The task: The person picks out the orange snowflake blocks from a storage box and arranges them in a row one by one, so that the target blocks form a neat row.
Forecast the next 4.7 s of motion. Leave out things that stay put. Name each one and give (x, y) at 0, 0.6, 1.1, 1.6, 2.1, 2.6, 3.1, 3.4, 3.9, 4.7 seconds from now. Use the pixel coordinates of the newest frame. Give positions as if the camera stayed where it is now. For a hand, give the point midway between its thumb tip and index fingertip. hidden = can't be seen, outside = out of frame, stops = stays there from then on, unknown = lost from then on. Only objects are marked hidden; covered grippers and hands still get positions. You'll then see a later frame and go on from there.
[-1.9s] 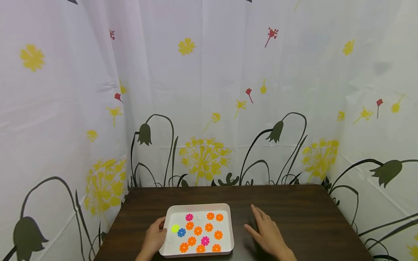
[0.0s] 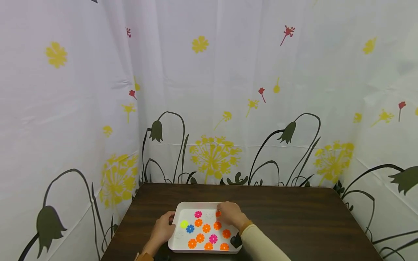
orange snowflake block: (218, 214) (218, 215) (219, 215) (226, 206) (247, 202) (261, 210) (256, 218) stops
right hand: (210, 214) (212, 215) (212, 214) (216, 206) (237, 200) (251, 206) (247, 215) (245, 216) (245, 215) (228, 208)

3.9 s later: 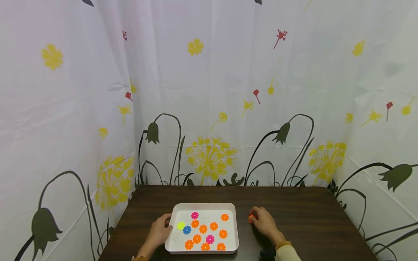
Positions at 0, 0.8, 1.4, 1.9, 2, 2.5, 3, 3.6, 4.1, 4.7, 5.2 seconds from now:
orange snowflake block: (225, 217) (225, 217) hidden hidden hidden (223, 217) (223, 218) (221, 214) (230, 209) (252, 208) (265, 214)
right hand: (241, 215) (224, 208) (211, 212) (212, 214) (212, 214) (213, 215) (213, 215) (211, 215) (219, 210) (241, 206) (254, 212)

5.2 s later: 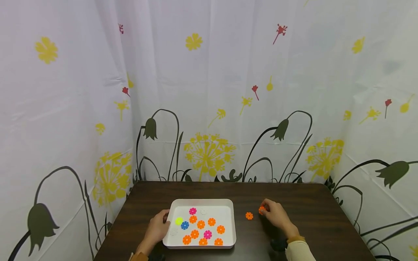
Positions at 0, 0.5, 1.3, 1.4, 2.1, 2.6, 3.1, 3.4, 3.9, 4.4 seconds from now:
right hand: (251, 208) (252, 213) (251, 213) (251, 212) (235, 200) (220, 204) (207, 201) (203, 203) (199, 215) (202, 221)

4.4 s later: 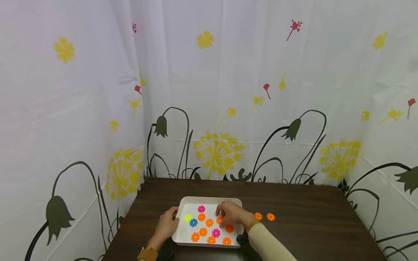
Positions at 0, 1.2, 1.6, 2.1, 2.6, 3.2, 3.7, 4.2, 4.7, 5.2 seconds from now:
orange snowflake block: (219, 220) (219, 214) (221, 210) (234, 204) (252, 204) (267, 204) (280, 206) (286, 212) (284, 215) (284, 216)
right hand: (210, 219) (209, 214) (210, 209) (224, 205) (241, 203) (255, 204) (268, 204) (274, 209) (273, 214) (274, 213)

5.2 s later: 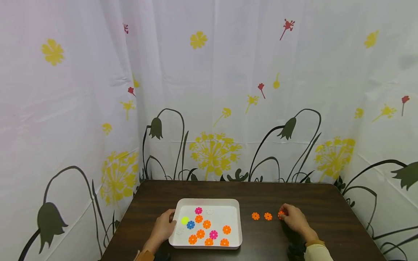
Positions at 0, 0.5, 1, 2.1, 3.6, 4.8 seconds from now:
right hand: (271, 213) (270, 213) (271, 205) (242, 195) (219, 200) (214, 219)

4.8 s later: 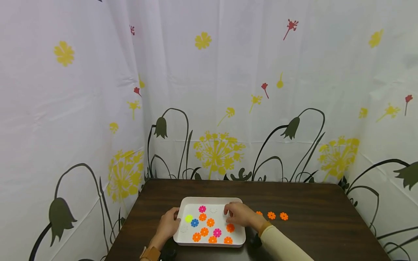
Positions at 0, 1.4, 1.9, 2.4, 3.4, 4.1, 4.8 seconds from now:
orange snowflake block: (231, 228) (229, 217) (239, 206) (252, 208) (270, 208) (285, 210) (294, 212)
right hand: (217, 217) (219, 217) (228, 207) (241, 206) (260, 207) (273, 208) (282, 210)

